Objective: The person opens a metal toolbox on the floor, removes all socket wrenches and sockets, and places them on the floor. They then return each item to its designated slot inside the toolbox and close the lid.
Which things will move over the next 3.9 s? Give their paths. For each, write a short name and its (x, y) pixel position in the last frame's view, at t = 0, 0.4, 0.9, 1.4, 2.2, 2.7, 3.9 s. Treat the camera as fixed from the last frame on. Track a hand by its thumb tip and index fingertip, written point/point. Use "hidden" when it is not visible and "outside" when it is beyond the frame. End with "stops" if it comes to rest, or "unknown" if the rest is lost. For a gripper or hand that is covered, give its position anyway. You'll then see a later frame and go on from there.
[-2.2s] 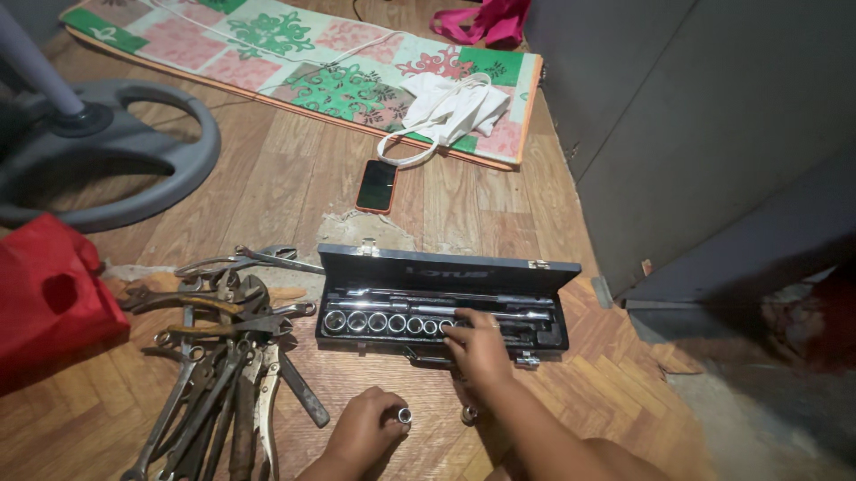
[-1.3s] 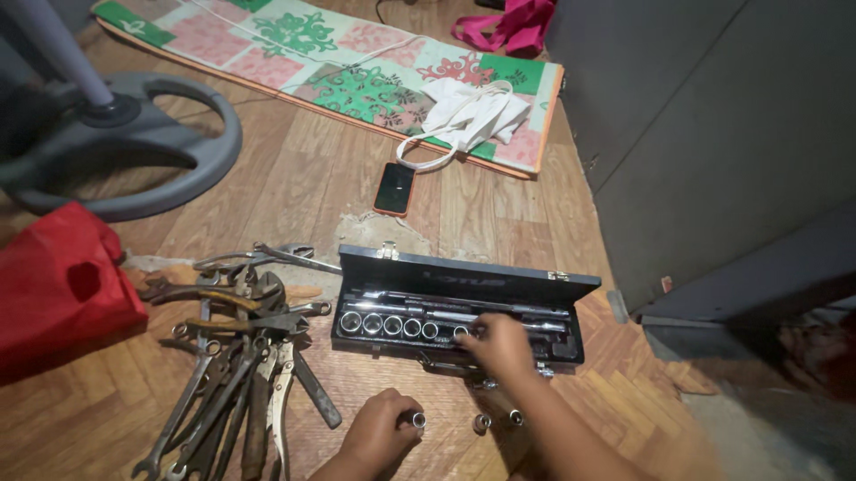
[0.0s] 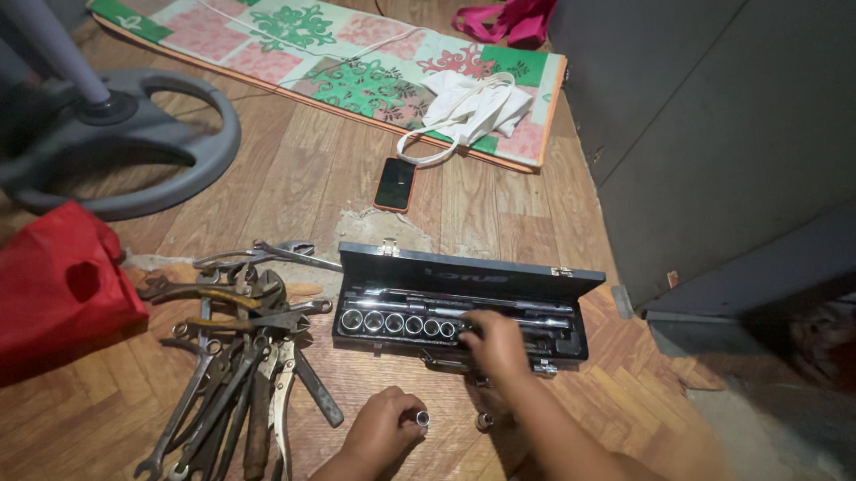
chrome socket: (546, 369) (546, 369) (546, 369) (546, 369) (526, 383) (512, 336) (494, 335)
right hand: (462, 337)/(464, 316) (476, 341)/(480, 318) (498, 345)/(499, 328) (594, 396)/(598, 374) (519, 399)/(514, 379) (509, 347)/(512, 327) (491, 400)/(488, 390)

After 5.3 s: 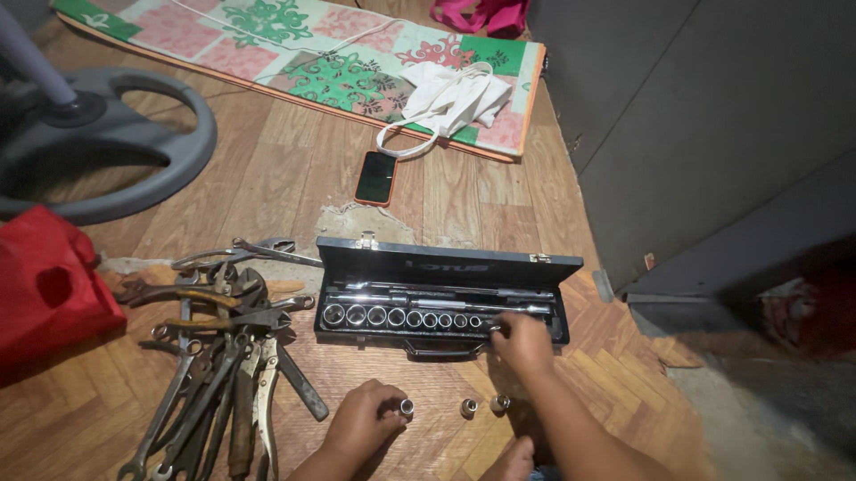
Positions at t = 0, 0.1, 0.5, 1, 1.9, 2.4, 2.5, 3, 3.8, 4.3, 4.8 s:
chrome socket: (405, 406) (404, 405) (401, 408) (483, 338) (500, 319) stops
chrome socket: (469, 408) (469, 408) (469, 408) (469, 408) (470, 402) (470, 404) (470, 404) (470, 404) (536, 322) (528, 323) (528, 323)
chrome socket: (500, 404) (500, 404) (500, 404) (500, 404) (502, 395) (522, 319) stops
left hand: (402, 421)/(403, 401) (403, 420)/(403, 402) (399, 420)/(401, 393) (394, 425)/(395, 394) (470, 420)/(473, 394) (429, 430)/(425, 400) (430, 430)/(426, 402) (432, 431)/(429, 401) (427, 428)/(424, 399) (427, 426)/(422, 402) (348, 271)/(328, 226)
right hand: (493, 332)/(494, 318) (491, 331)/(491, 316) (433, 397)/(428, 369) (481, 337)/(477, 327) (508, 412)/(497, 387) (518, 323)/(523, 304) (513, 322)/(518, 304) (521, 341)/(520, 314) (531, 326)/(534, 311) (545, 323)/(547, 305) (540, 266)/(541, 242)

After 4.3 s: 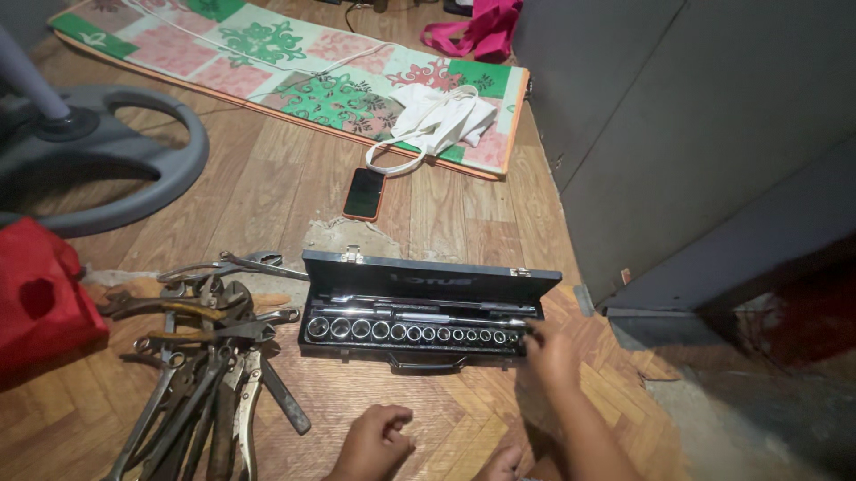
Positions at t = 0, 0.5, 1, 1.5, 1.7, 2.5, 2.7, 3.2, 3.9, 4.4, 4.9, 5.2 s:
dark metal socket toolbox: (427, 311) (419, 316) (422, 320) (422, 318) (426, 321) (423, 319) (421, 319) (420, 316) (420, 319) (412, 321) (410, 318) (417, 318)
left hand: (410, 441)/(406, 416) (335, 286)/(317, 242) (334, 297)/(330, 263) (322, 366)/(326, 328) (322, 366)/(327, 326) (397, 347)/(405, 292) (442, 356)/(454, 293) (432, 363)/(425, 364) (466, 362)/(458, 330) (494, 354)/(506, 292) (496, 346)/(504, 294) (493, 370)/(503, 288)
right hand: (527, 339)/(529, 321) (522, 283)/(522, 260) (521, 295)/(521, 279) (514, 374)/(514, 346) (512, 375)/(513, 348) (517, 354)/(539, 348) (518, 369)/(545, 310) (519, 368)/(528, 310) (517, 367)/(528, 309) (519, 360)/(523, 306) (515, 363)/(527, 304) (520, 384)/(525, 314)

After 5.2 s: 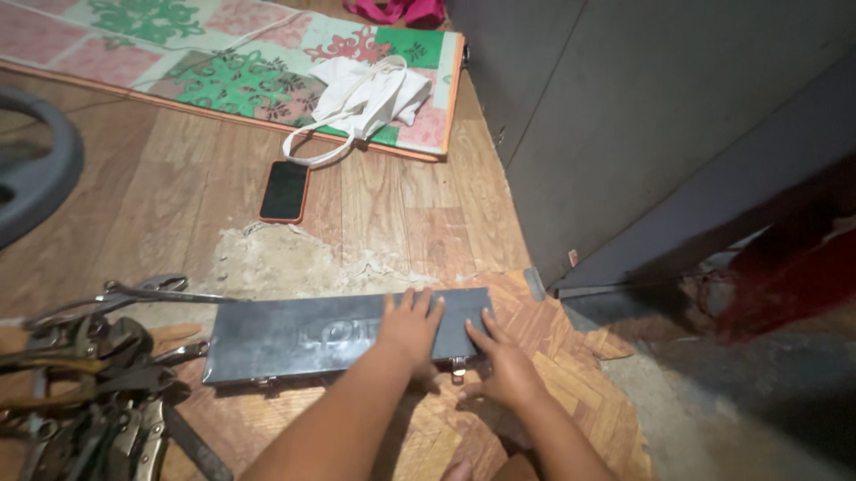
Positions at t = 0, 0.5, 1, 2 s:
left hand: (433, 393)/(440, 297) (418, 347)/(436, 303) (422, 368)/(430, 317) (354, 402)/(349, 391)
right hand: (466, 401)/(466, 321) (461, 377)/(443, 298) (462, 372)/(443, 292) (458, 368)/(440, 291)

